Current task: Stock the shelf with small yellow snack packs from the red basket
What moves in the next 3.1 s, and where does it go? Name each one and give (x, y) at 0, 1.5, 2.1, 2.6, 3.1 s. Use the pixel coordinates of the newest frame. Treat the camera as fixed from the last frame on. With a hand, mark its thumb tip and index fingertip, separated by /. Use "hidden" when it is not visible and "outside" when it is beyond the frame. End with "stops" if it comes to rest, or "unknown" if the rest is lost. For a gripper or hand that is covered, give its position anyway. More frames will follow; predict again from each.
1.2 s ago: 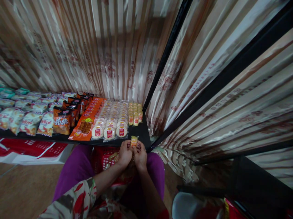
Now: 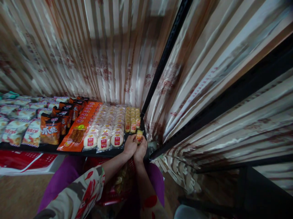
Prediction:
small yellow snack pack: (139, 136) (139, 127) stops
left hand: (136, 140)/(138, 136) (135, 136)/(137, 132) (134, 137)/(136, 133) (137, 137)/(138, 134) (135, 150)/(140, 147)
right hand: (139, 141)/(141, 135) (139, 131)/(140, 128) (139, 133)/(139, 128) (140, 135)/(139, 131) (138, 147)/(136, 141)

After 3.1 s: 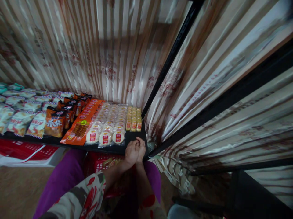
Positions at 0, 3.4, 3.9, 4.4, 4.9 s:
left hand: (136, 147)/(140, 144) (108, 180)/(111, 176) unknown
right hand: (138, 145)/(136, 139) (106, 173)/(105, 171) (106, 174)/(105, 172) (112, 174)/(107, 172) (114, 172)/(109, 170)

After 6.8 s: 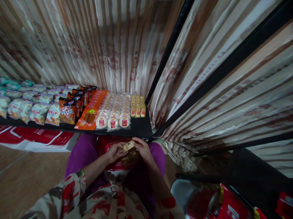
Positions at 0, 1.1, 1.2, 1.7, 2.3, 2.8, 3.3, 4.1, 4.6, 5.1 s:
small yellow snack pack: (129, 145) (134, 142) (134, 142) (133, 141) (132, 138) (136, 134) (138, 126) (136, 116) (135, 114) (134, 114)
left hand: (124, 149)/(127, 144) (130, 143)/(132, 141) (131, 143)/(133, 142) (129, 140)/(131, 140) (129, 134)/(131, 138) (135, 128)/(134, 132) (136, 125)/(135, 126) (136, 122)/(139, 122) (138, 122)/(140, 118) (139, 122)/(141, 118)
right hand: (134, 143)/(133, 139) (138, 134)/(137, 138) (137, 134)/(137, 138) (138, 134)/(136, 139) (137, 138)/(134, 135) (136, 138)/(136, 131) (138, 131)/(139, 127) (137, 123)/(137, 118) (137, 121)/(136, 115) (137, 121)/(136, 115)

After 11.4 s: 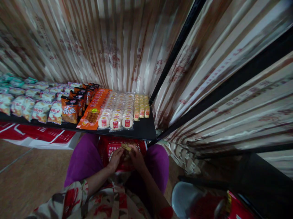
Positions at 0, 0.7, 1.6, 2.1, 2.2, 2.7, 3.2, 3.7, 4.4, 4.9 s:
small yellow snack pack: (126, 147) (130, 147) (132, 148) (134, 147) (135, 147) (137, 141) (143, 129) (144, 123) (143, 115) (144, 115)
left hand: (124, 151)/(125, 150) (129, 147)/(130, 150) (132, 151)/(130, 145) (130, 148)/(128, 145) (131, 148)/(129, 147) (139, 147)/(136, 143) (142, 136)/(142, 132) (141, 131)/(143, 125) (140, 126)/(142, 119) (141, 126)/(144, 120)
right hand: (130, 152)/(128, 146) (134, 160)/(128, 152) (138, 158)/(133, 154) (139, 153)/(136, 150) (139, 150)/(137, 148) (141, 139)/(141, 134) (144, 132)/(145, 128) (146, 125)/(147, 122) (145, 119)/(145, 116) (144, 120)/(146, 117)

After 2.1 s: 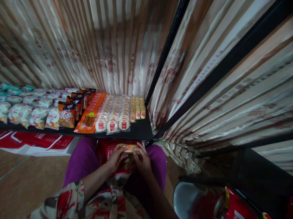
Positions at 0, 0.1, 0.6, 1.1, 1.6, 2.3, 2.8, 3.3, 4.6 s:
small yellow snack pack: (130, 148) (131, 147) (133, 141) (139, 130) (140, 124) (139, 116) stops
left hand: (126, 149)/(125, 146) (127, 149)/(125, 148) (134, 147)/(132, 144) (138, 137)/(138, 133) (137, 132)/(139, 125) (137, 127)/(138, 121) (137, 127)/(140, 121) (135, 127)/(137, 121) (135, 132)/(139, 130)
right hand: (135, 153)/(133, 151) (135, 150)/(133, 149) (137, 140)/(137, 135) (139, 133)/(141, 129) (141, 126)/(142, 123) (141, 120)/(141, 117) (140, 121)/(141, 118) (141, 121)/(141, 118) (139, 130)/(137, 127)

